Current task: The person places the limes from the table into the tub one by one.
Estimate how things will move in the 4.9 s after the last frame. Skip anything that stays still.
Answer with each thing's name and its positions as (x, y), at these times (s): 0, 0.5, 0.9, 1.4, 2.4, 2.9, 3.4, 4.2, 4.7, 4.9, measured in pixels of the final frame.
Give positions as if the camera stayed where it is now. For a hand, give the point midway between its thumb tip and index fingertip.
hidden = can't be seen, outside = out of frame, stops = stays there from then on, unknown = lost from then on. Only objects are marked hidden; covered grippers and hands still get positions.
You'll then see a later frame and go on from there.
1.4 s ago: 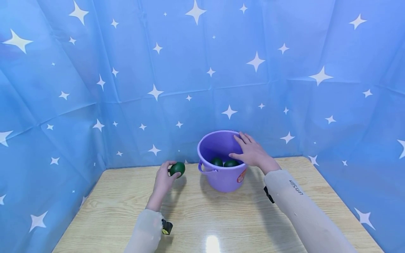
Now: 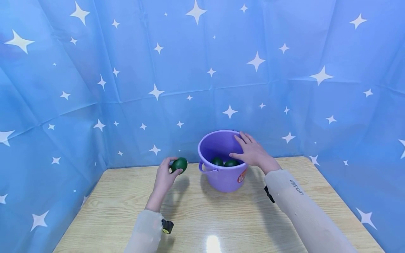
green lime: (180, 165) (180, 164) (181, 163) (181, 162) (184, 160) (185, 159) (186, 158) (188, 156) stops
left hand: (185, 163) (185, 162) (186, 162) (187, 161) (189, 159) (190, 159) (191, 158) (193, 156) stops

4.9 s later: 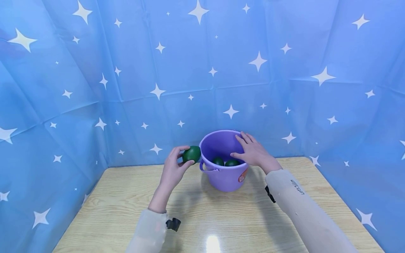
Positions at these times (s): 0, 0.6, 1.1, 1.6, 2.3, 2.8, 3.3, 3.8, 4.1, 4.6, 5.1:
green lime: (192, 155) (193, 154) (194, 154) (194, 154) (197, 152) (198, 152) (200, 151) (202, 150) stops
left hand: (197, 154) (198, 154) (199, 154) (199, 153) (202, 152) (204, 151) (206, 150) stops

